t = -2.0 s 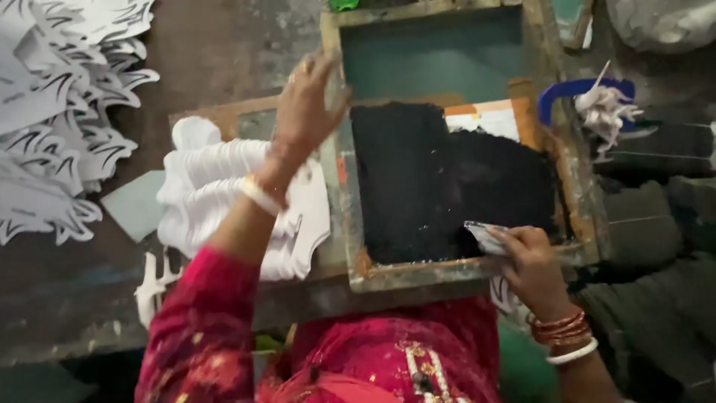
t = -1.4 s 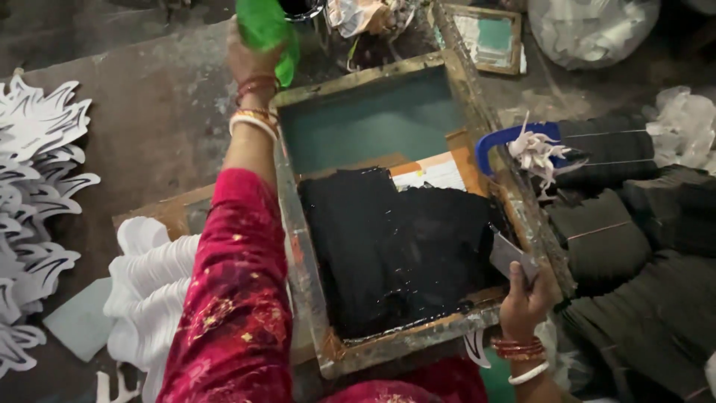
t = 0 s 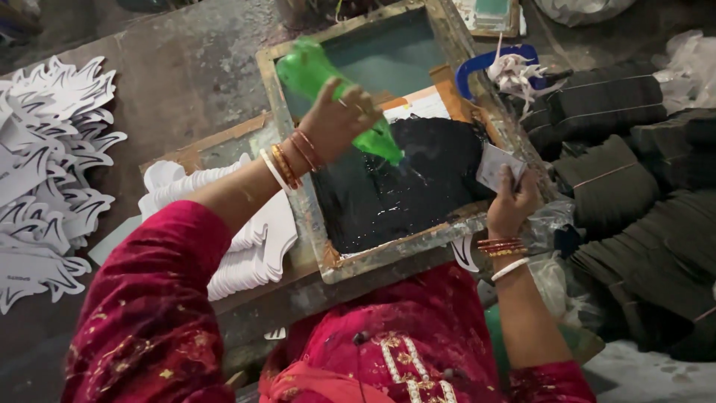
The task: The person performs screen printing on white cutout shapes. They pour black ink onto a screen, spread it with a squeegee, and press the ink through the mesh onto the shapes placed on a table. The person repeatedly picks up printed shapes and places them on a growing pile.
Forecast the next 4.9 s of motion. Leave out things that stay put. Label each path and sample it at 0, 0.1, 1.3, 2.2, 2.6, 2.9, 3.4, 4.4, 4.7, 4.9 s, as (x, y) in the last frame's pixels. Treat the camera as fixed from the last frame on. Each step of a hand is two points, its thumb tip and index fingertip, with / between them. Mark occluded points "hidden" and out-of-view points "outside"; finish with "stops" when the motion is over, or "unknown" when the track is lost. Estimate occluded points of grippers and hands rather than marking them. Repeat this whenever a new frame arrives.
green plastic bottle: (336, 98) (331, 109) (256, 2) hidden hidden hidden hidden hidden hidden hidden
small white squeegee card: (500, 169) (501, 170) (503, 172) (306, 125) (334, 209) (363, 239) (464, 204) (436, 153) (503, 187) (487, 178)
left hand: (355, 126)/(378, 109) (344, 125)/(364, 102) unknown
right hand: (505, 167)/(508, 168) (506, 168)/(509, 168) (511, 173)/(512, 175) (309, 131)/(305, 123) (349, 214)/(337, 208) (388, 247)/(366, 253) (492, 213)/(465, 219) (457, 154)/(445, 145) (501, 195)/(502, 181) (477, 183)/(495, 180)

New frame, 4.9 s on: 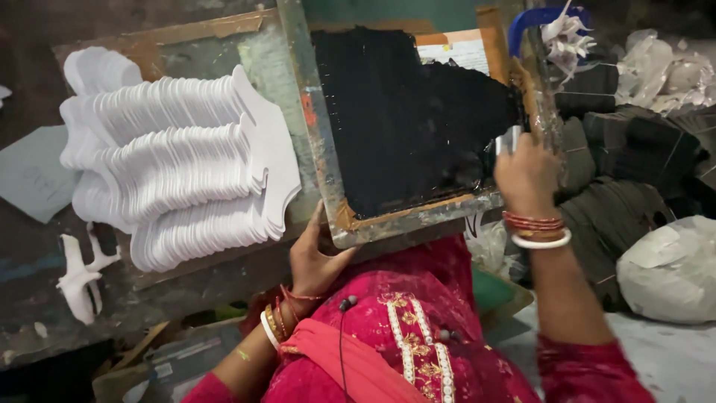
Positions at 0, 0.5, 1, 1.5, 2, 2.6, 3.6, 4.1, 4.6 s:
small white squeegee card: (510, 143) (433, 135) (412, 71) (429, 181) (434, 107) (546, 146) (431, 99) (493, 155) (482, 133)
wooden printing screen frame: (414, 74) (414, 74) (414, 74) (414, 74) (414, 74) (454, 53) (421, 70) stops
left hand: (358, 244)/(321, 198) (355, 242)/(317, 193) (354, 240)/(318, 193) (355, 241)/(318, 196) (351, 244)/(314, 199) (408, 253)/(370, 189) (367, 243)/(346, 220) (369, 243)/(346, 219) (364, 241)/(342, 218)
right hand: (501, 147)/(517, 147) (452, 152)/(439, 138) (429, 81)/(423, 70) (454, 191)/(435, 192) (460, 103)/(444, 116) (546, 143)/(561, 142) (445, 104)/(440, 98) (505, 163)/(483, 160) (512, 127)/(492, 130)

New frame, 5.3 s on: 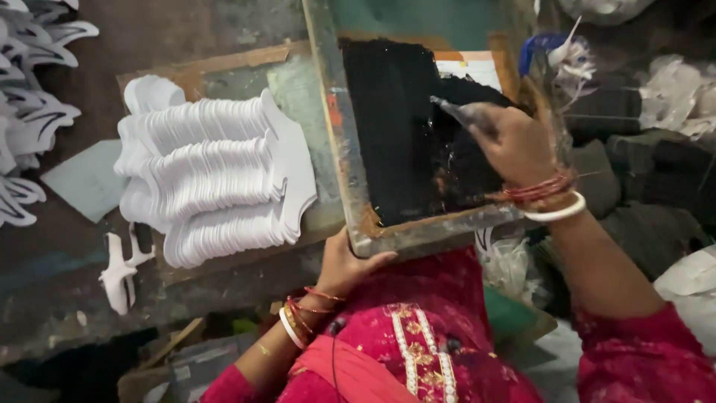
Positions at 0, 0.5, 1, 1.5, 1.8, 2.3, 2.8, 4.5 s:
small white squeegee card: (461, 113) (487, 178) (485, 174) (484, 170) (387, 157) (350, 96) (398, 205) hidden
wooden printing screen frame: (431, 83) (429, 85) (515, 84) (420, 93) (420, 93) (420, 93) (420, 93) (577, 88)
white cutout shape: (295, 163) (295, 163) (295, 163) (295, 163) (295, 163) (295, 163) (295, 163) (357, 154)
left hand: (394, 256)/(377, 225) (412, 295)/(403, 236) (367, 212)/(367, 198) (360, 263)/(335, 250) (356, 258)/(329, 255) (354, 263)/(332, 256) (351, 260)/(330, 251) (370, 201)/(376, 182)
right hand: (471, 134)/(471, 118) (441, 220)/(435, 203) (445, 211)/(445, 198) (476, 180)/(476, 163) (386, 162)/(382, 145) (351, 107)/(340, 94) (419, 218)/(403, 203) (609, 192)/(629, 190)

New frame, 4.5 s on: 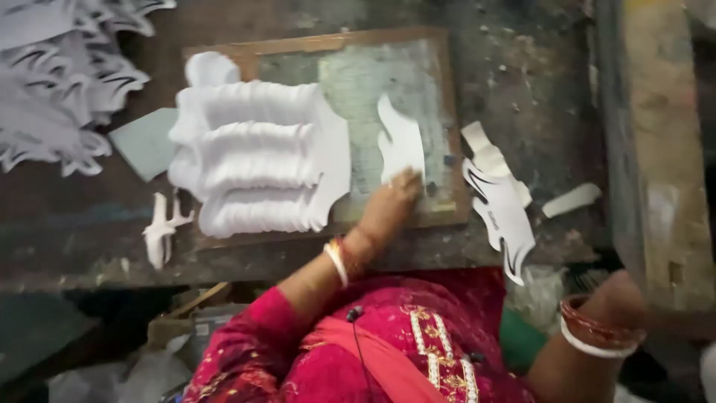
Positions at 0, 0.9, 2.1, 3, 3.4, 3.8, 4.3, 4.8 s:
small white squeegee card: hidden hidden (410, 133) hidden hidden hidden hidden (671, 256)
wooden printing screen frame: (660, 112) (596, 118) (473, 91) (623, 103) (634, 114) (628, 118) (632, 134) (573, 65)
white cutout shape: (403, 148) (421, 136) hidden (412, 135) hidden hidden hidden hidden
white cutout shape: (335, 154) (335, 154) (335, 154) (335, 154) (335, 154) (323, 149) (409, 100) (415, 132)
left hand: (407, 197)/(416, 179) (431, 203)/(444, 192) (377, 254)/(357, 247) (391, 129)/(384, 130) (312, 97)/(292, 87) (341, 185)/(335, 181) (415, 147)/(424, 133) (408, 187)/(424, 176)
right hand: (676, 232)/(701, 234) (660, 236)/(686, 239) (420, 149)/(406, 136) (651, 244)/(671, 221) (648, 216)/(672, 222) (657, 217)/(674, 222) (685, 292)/(677, 285) (669, 276)/(665, 260)

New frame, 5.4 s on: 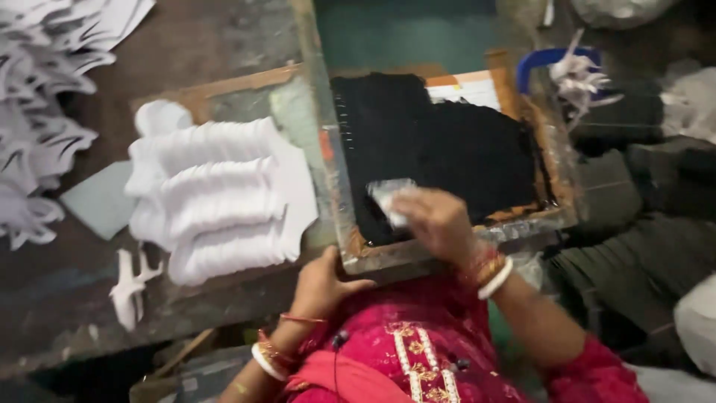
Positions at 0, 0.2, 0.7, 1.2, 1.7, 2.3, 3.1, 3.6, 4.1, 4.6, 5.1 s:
small white squeegee card: (393, 199) (365, 130) (384, 233) hidden hidden hidden hidden (453, 156) (372, 172) (355, 107) (426, 204)
wooden printing screen frame: (431, 110) (431, 110) (431, 110) (511, 96) (550, 110) (573, 113) (565, 103) (428, 100) (414, 97) stops
white cutout shape: (298, 188) (298, 188) (298, 188) (298, 188) (298, 188) (349, 160) (373, 138) hidden hidden hidden hidden
left hand: (365, 276)/(346, 255) (357, 273)/(334, 262) (354, 271)/(335, 260) (347, 170)/(347, 165) (268, 137)/(244, 114) (368, 202)/(369, 192) (390, 187)/(401, 174) (364, 264)/(351, 243) (357, 261)/(339, 249) (357, 263)/(328, 256) (356, 262)/(338, 247)
right hand: (408, 214)/(394, 203) (368, 145)/(358, 137) (392, 244)/(376, 234) (578, 224)/(595, 218) (582, 219)/(626, 219) (607, 236)/(650, 248) (623, 231)/(655, 228) (467, 166)/(467, 156) (374, 168)/(373, 155) (362, 118)/(352, 107) (427, 223)/(421, 208)

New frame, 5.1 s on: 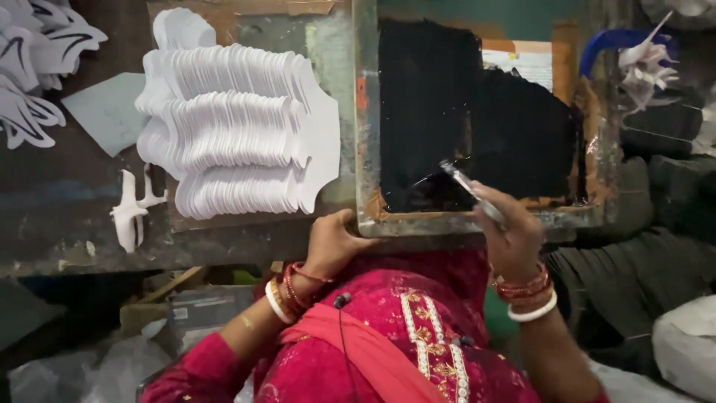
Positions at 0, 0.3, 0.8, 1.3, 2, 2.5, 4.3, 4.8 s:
wooden printing screen frame: (481, 72) (549, 93) (641, 108) (641, 120) (655, 131) (647, 133) hidden (645, 125)
white cutout shape: hidden (417, 119) (313, 1) hidden hidden hidden hidden hidden
white cutout shape: (324, 134) (324, 134) (324, 134) (324, 134) (399, 105) (411, 117) (418, 129) (409, 96)
left hand: (382, 238)/(365, 219) (403, 200)/(411, 183) (315, 45)/(295, 34) (382, 195)/(391, 170) (402, 156)/(421, 138) (413, 173)/(430, 152) (411, 126)/(400, 123) (424, 138)/(434, 126)
right hand: (467, 210)/(464, 194) (606, 241)/(627, 227) (634, 249)/(682, 262) (632, 247)/(686, 279) (649, 253)/(709, 269) (658, 246)/outside unknown

